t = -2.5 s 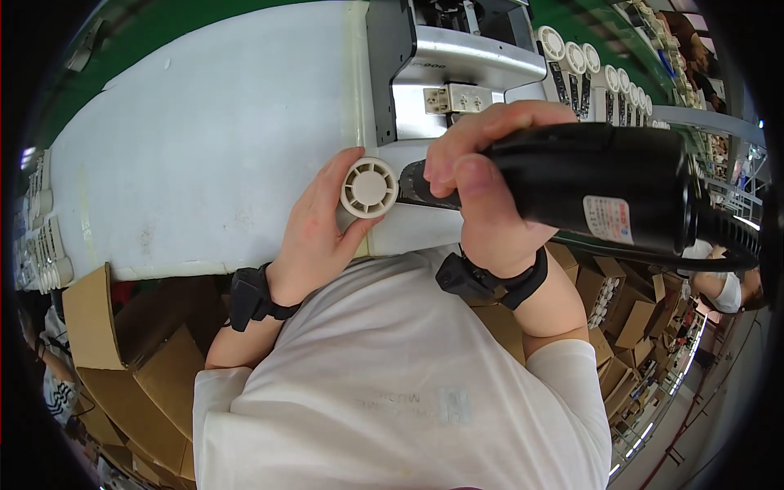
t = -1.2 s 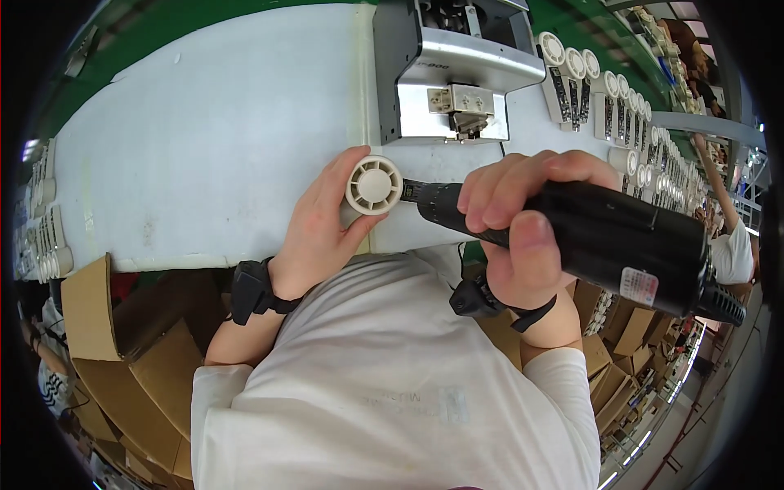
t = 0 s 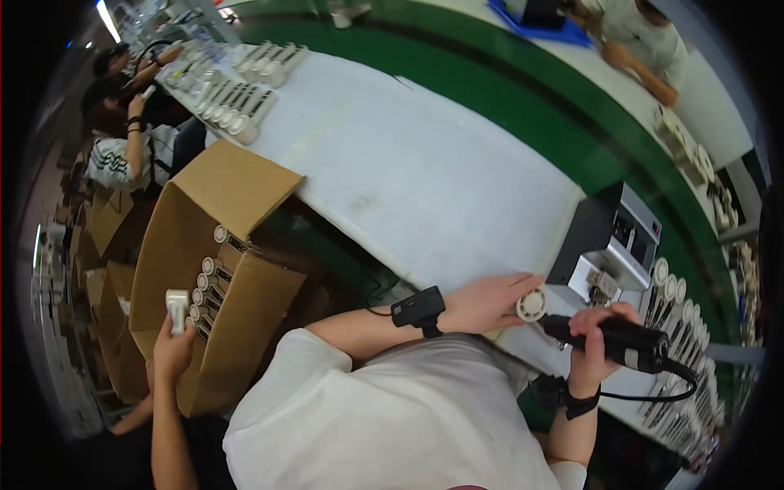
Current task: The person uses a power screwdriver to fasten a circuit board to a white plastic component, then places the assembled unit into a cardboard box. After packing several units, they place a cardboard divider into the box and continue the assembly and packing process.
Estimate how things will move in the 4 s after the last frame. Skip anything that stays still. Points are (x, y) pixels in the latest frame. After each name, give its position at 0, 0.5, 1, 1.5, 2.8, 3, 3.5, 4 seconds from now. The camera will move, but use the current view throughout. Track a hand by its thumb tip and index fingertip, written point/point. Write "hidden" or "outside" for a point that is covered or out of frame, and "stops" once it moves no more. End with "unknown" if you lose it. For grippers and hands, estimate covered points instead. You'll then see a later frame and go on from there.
black power screwdriver: (609, 338) (618, 341) (630, 344) (625, 363) (658, 409) (671, 346) (662, 318) (641, 357)
white plastic fan housing with circuit board: (538, 311) (336, 69) (313, 59) hidden (316, 76) stops
white plastic fan housing with circuit board: hidden hidden hidden (683, 287) (565, 318) (540, 301) (545, 296) (545, 296)
left hand: (518, 317)/(535, 277) (348, 91)/(319, 80) (298, 80)/(284, 79) (331, 46)/(313, 38) (539, 323)/(556, 286) (512, 307)/(520, 270) (516, 310)/(528, 268) (514, 309)/(528, 268)
right hand: (593, 331)/(616, 313) (625, 338)/(636, 309) (635, 330)/(647, 312) (613, 347)/(627, 339) (649, 404)/(660, 379) (661, 322)/(676, 312) (648, 299)/(664, 288) (638, 343)/(654, 329)

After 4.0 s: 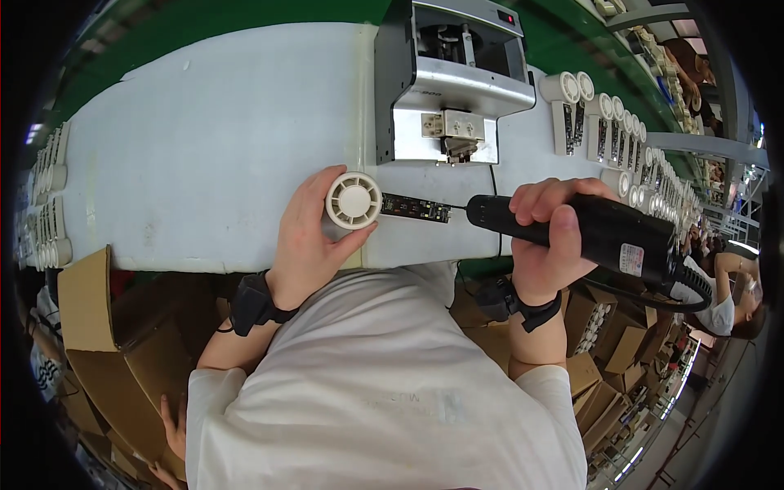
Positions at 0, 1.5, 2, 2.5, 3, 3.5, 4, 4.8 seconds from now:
black power screwdriver: (576, 233) (574, 249) (567, 250) (565, 251) (556, 256) (596, 214) (565, 220) (524, 221)
right hand: (560, 213)/(580, 178) (559, 230)/(588, 191) (560, 240)/(579, 201) (565, 246)/(582, 206) (541, 246)/(561, 219) (594, 198)/(619, 138) (535, 197)/(557, 144) (471, 203)/(501, 156)

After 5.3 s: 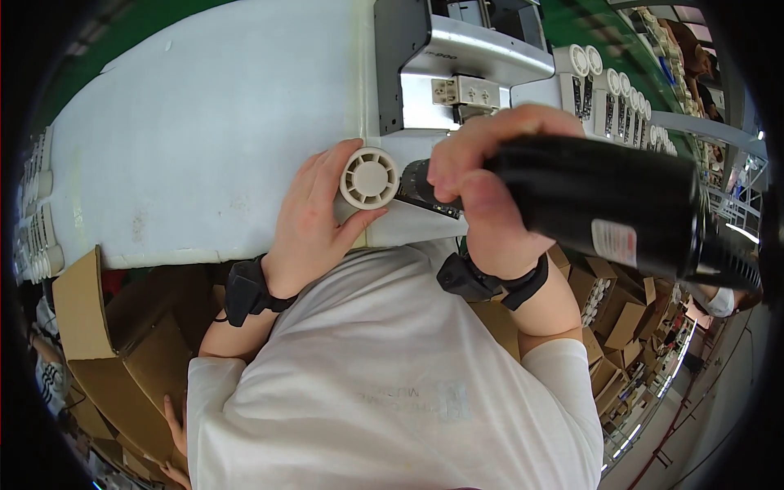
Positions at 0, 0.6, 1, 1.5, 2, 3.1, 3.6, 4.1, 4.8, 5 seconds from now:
black power screwdriver: (564, 196) (623, 139) (583, 250) (554, 235) (552, 240) (572, 270) (564, 215) (543, 191) (525, 269) (530, 292)
white plastic fan housing with circuit board: (388, 187) (387, 189) (389, 183) (392, 184) (386, 192) (371, 213) (65, 147) (48, 185) stops
right hand: (467, 187)/(509, 125) (614, 103)/(625, 66) (566, 243)/(591, 168) (527, 229)/(547, 150) (526, 236)/(549, 153) (584, 287)/(592, 199) (564, 207)/(563, 153) (497, 184)/(530, 154) (487, 317)/(503, 285) (496, 333)/(516, 302)

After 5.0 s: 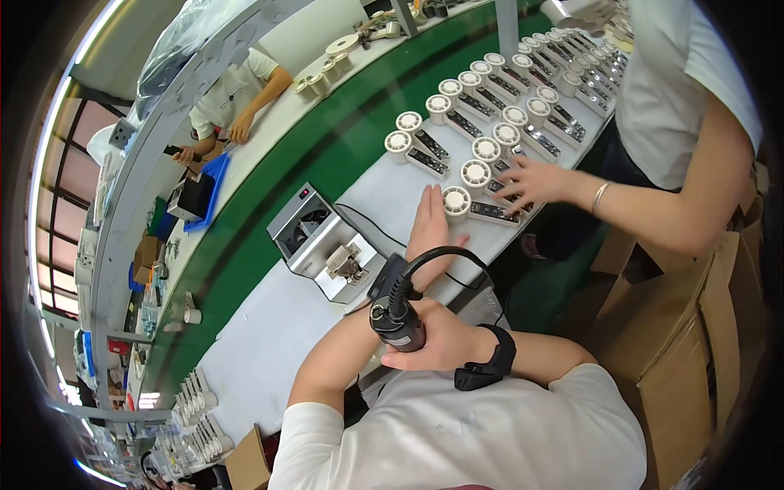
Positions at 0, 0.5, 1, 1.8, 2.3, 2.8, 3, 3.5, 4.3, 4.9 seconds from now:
black power screwdriver: (397, 326) (437, 268) (331, 225) (358, 261) (375, 257) (370, 260) (373, 259) (363, 257) (361, 279) (378, 281)
white plastic fan housing with circuit board: (470, 207) (400, 299) (361, 323) stops
left hand: (460, 228)/(441, 190) (399, 315)/(370, 283) (366, 337)/(333, 317) stops
right hand: (387, 361)/(382, 338) (401, 326)/(391, 287) (314, 237)/(310, 219) (344, 258)/(342, 234) (359, 256)/(363, 228) (359, 257)/(357, 233) (359, 257)/(361, 239) (349, 264)/(349, 242) (354, 276)/(349, 250) (370, 282)/(370, 259)

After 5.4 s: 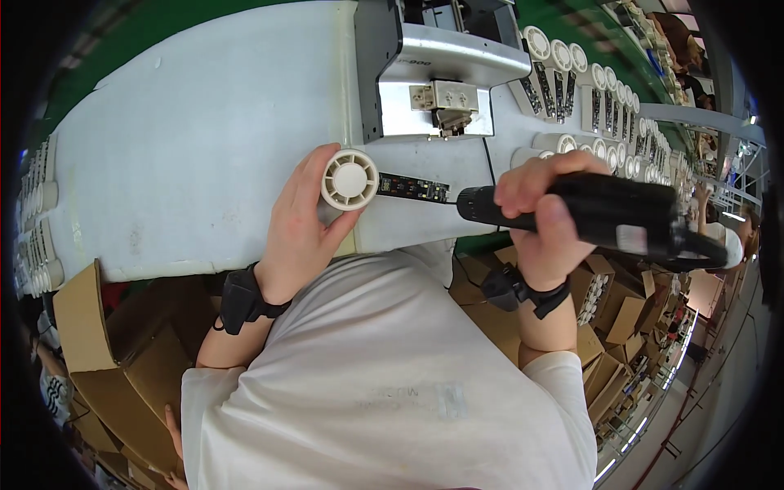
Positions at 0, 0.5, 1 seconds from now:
black power screwdriver: (573, 212) (599, 133) (548, 187)
right hand: (553, 206)/(573, 161) (570, 96)/(582, 58) (470, 161)/(499, 101)

